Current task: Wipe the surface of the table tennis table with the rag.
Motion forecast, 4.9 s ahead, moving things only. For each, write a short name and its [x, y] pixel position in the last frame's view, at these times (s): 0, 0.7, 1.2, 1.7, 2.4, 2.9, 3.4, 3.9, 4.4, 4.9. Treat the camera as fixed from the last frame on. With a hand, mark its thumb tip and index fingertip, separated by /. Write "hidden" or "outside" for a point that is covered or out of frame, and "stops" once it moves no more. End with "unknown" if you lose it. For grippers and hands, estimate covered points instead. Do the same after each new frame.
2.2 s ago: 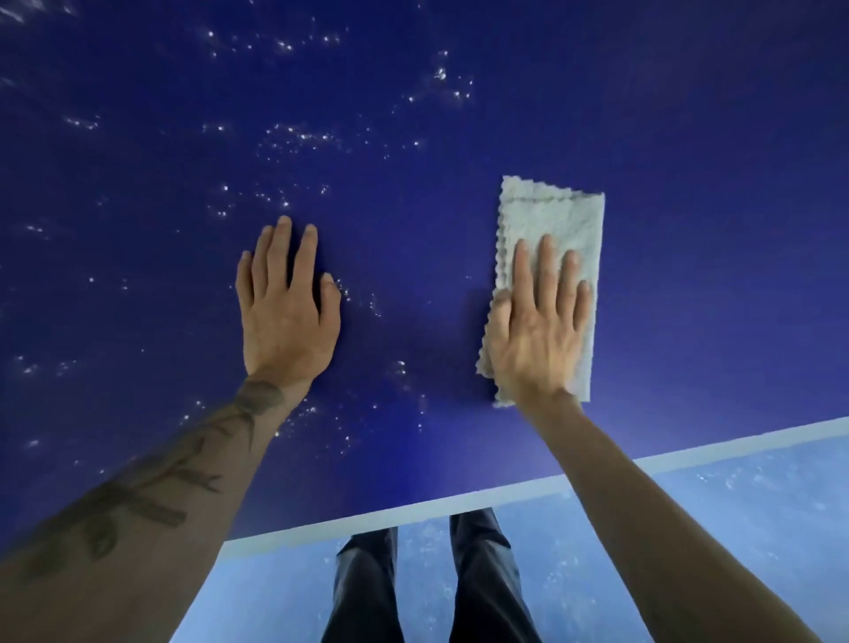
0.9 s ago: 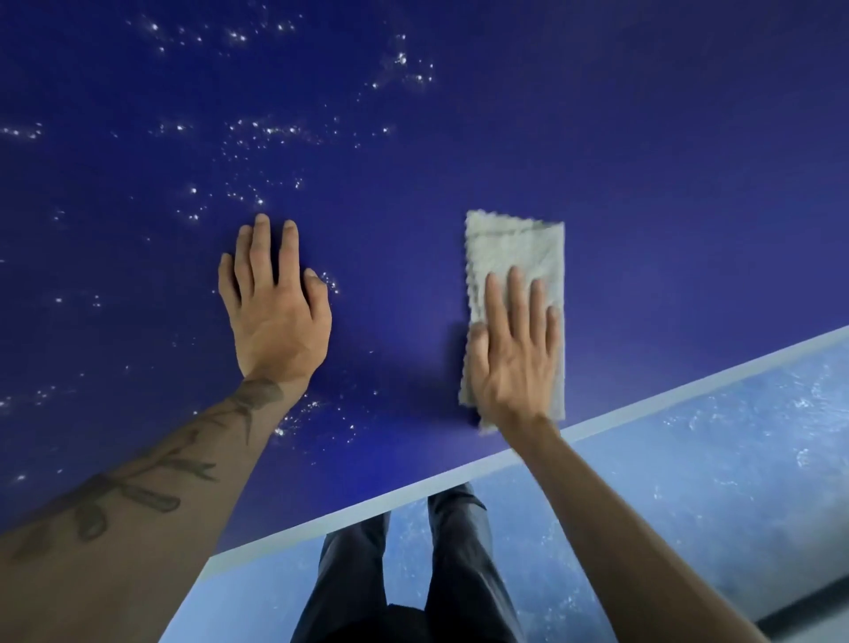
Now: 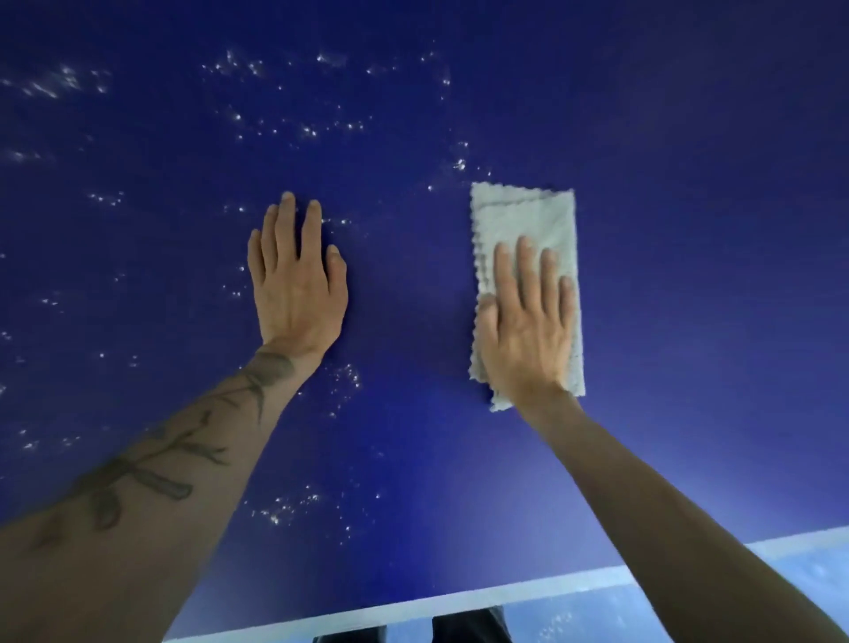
light grey rag with scalloped edges: [527, 294] [444, 181] [409, 179] [421, 149] [465, 106] [443, 113] [334, 66] [275, 115] [286, 185] [329, 223]
left hand: [325, 245]/[305, 202] [323, 244]/[303, 200] [322, 241]/[302, 197] [322, 242]/[301, 198] [319, 244]/[300, 203] [213, 233]/[187, 192] stops
right hand: [494, 297]/[509, 246] [412, 189]/[422, 133] [387, 196]/[383, 142] [403, 165]/[391, 113] [434, 108]/[448, 56] [406, 111]/[429, 62] [299, 74]/[307, 18] [252, 134]/[238, 86] [268, 208]/[253, 158] [314, 242]/[301, 193]

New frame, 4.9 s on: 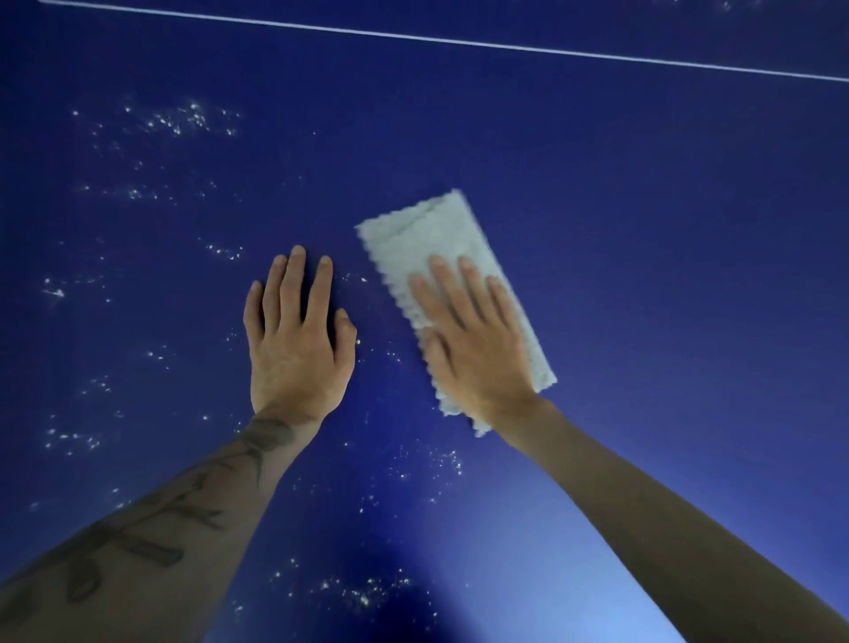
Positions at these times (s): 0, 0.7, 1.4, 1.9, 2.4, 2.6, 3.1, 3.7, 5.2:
light grey rag with scalloped edges: [454, 306] [530, 266] [445, 404] [472, 423] [504, 405] [472, 357] [465, 379] [419, 460] [447, 582]
left hand: [332, 307]/[312, 256] [326, 305]/[312, 258] [310, 406]/[294, 353] [310, 426]/[294, 376] [311, 426]/[296, 375] [313, 426]/[297, 376] [311, 425]/[298, 375] [311, 428]/[297, 377] [273, 551]/[263, 498]
right hand: [435, 324]/[427, 271] [493, 263]/[518, 209] [425, 420]/[416, 364] [445, 434]/[447, 377] [470, 409]/[482, 355] [437, 362]/[457, 301] [429, 388]/[444, 327] [396, 479]/[389, 422] [418, 594]/[425, 532]

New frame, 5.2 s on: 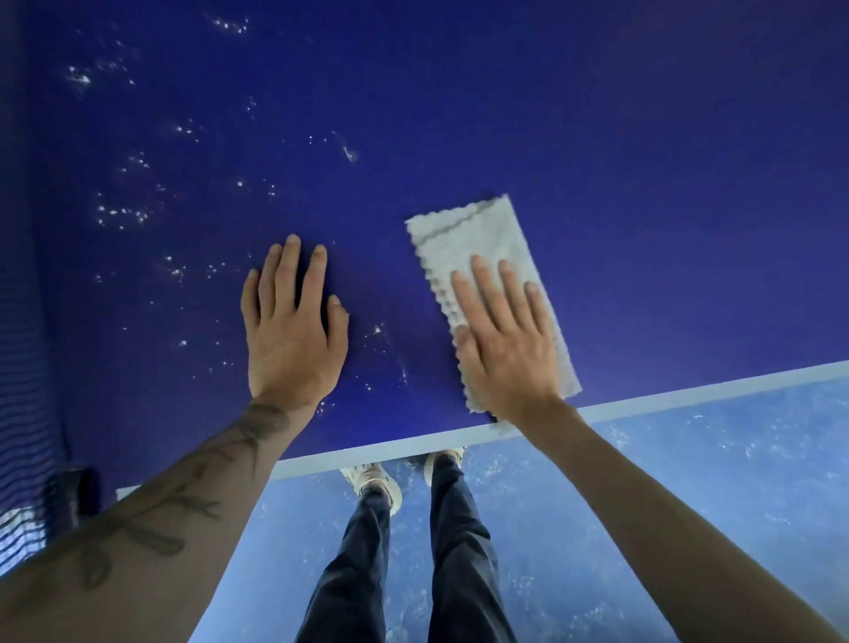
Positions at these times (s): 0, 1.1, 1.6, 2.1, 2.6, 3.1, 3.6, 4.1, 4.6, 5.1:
light grey rag with scalloped edges: [492, 309] [533, 315] [470, 307] [384, 307] [309, 301] [289, 254] [271, 235] [270, 193] [271, 134] [283, 93]
left hand: [325, 294]/[307, 246] [323, 294]/[307, 248] [274, 296]/[256, 249] [165, 241]/[140, 194] [157, 238]/[137, 192] [156, 238]/[133, 188] [155, 239]/[132, 187] [145, 135]/[118, 85] [148, 116]/[117, 67] [150, 119]/[115, 67]
right hand: [466, 325]/[464, 270] [503, 316]/[527, 267] [437, 305]/[459, 253] [347, 307]/[376, 253] [274, 308]/[297, 251] [257, 264]/[271, 205] [239, 246]/[243, 188] [245, 208]/[240, 148] [248, 150]/[242, 94] [262, 112]/[252, 53]

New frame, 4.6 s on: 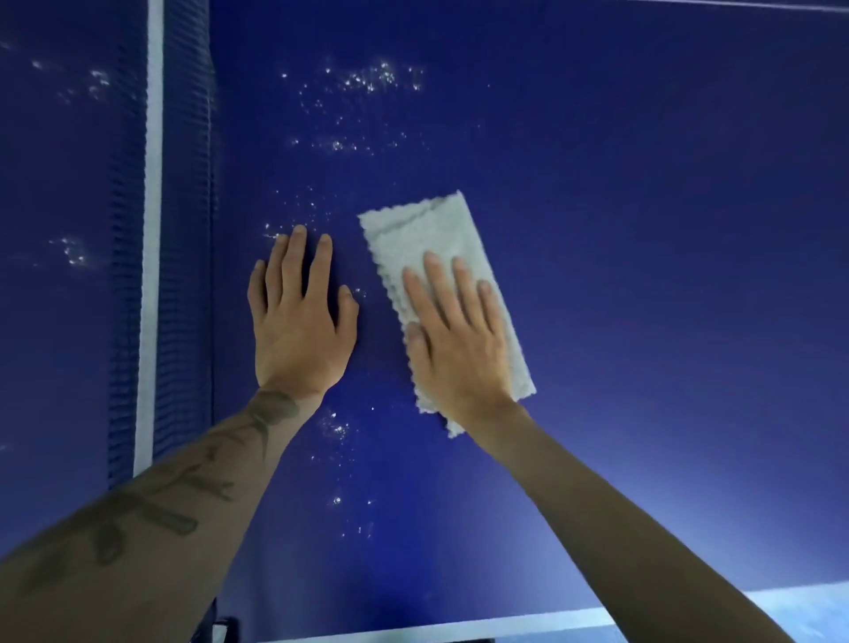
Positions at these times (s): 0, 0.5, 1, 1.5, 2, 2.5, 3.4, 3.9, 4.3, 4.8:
light grey rag with scalloped edges: [446, 308] [460, 268] [495, 226] [514, 188] [479, 99] [425, 68] [428, 120] [439, 166] [460, 222] [448, 246]
left hand: [337, 285]/[314, 236] [335, 284]/[311, 234] [335, 284]/[311, 235] [324, 275]/[300, 228] [302, 261]/[272, 214] [302, 262]/[272, 216] [301, 262]/[272, 217] [297, 265]/[267, 223] [280, 329]/[250, 283] [278, 329]/[249, 284]
right hand: [422, 321]/[422, 266] [436, 282]/[435, 226] [462, 233]/[473, 180] [481, 190]/[496, 138] [446, 100]/[462, 48] [394, 71]/[404, 15] [396, 125]/[404, 68] [401, 169]/[416, 113] [430, 223]/[442, 168] [417, 250]/[433, 197]

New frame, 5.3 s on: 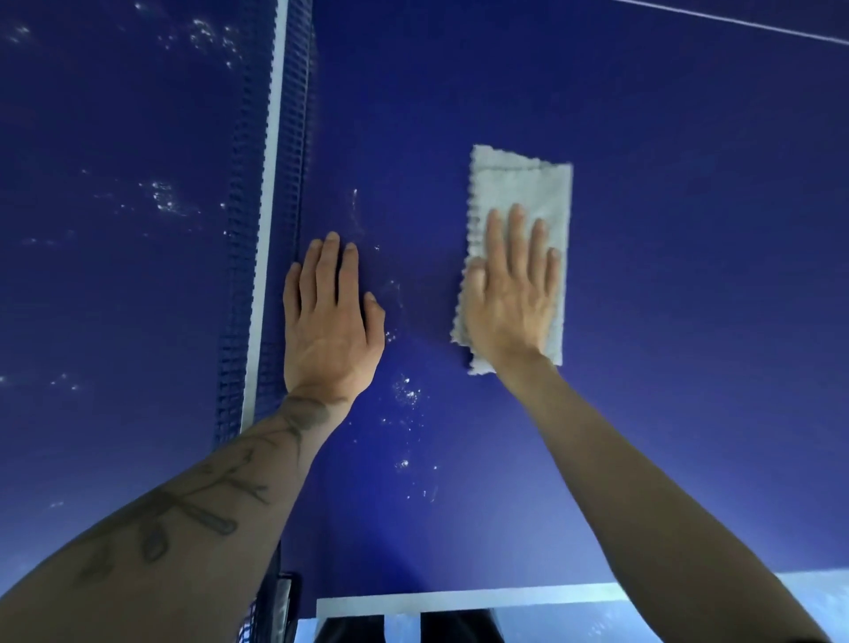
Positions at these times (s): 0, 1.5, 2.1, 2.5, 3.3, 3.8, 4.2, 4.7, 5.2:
light grey rag with scalloped edges: [516, 261] [445, 474] [458, 372] [483, 216] [409, 16] [373, 14] [379, 43] [365, 136] [372, 266]
left hand: [357, 290]/[337, 243] [343, 393]/[333, 348] [335, 364]/[325, 321] [351, 283]/[330, 244] [350, 284]/[329, 243] [352, 284]/[331, 244] [352, 284]/[331, 243] [348, 285]/[325, 244] [334, 394]/[297, 358]
right hand: [482, 260]/[502, 207] [411, 484]/[424, 426] [428, 377]/[440, 323] [455, 222]/[461, 167] [376, 19]/outside [330, 21]/outside [338, 53]/outside [331, 160]/[300, 107] [358, 293]/[313, 253]

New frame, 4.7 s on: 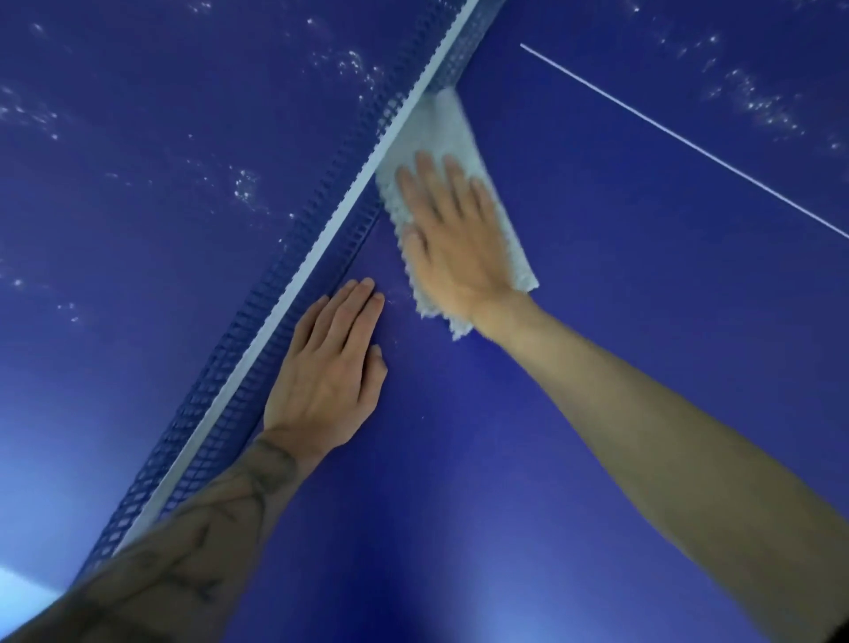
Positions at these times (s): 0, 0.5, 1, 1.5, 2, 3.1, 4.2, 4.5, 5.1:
light grey rag with scalloped edges: [451, 212] [398, 336] [375, 369] [390, 412] [375, 451] [293, 617] outside outside outside
left hand: [368, 341]/[366, 292] [301, 442]/[285, 387] [295, 442]/[280, 387] [275, 470]/[261, 414] [237, 528]/[221, 471] outside/[138, 613] outside outside outside
right hand: [409, 221]/[404, 163] [373, 356]/[350, 298] [350, 393]/[324, 338] [371, 429]/[348, 375] [344, 469]/[333, 406] [251, 619]/[282, 556] outside outside outside

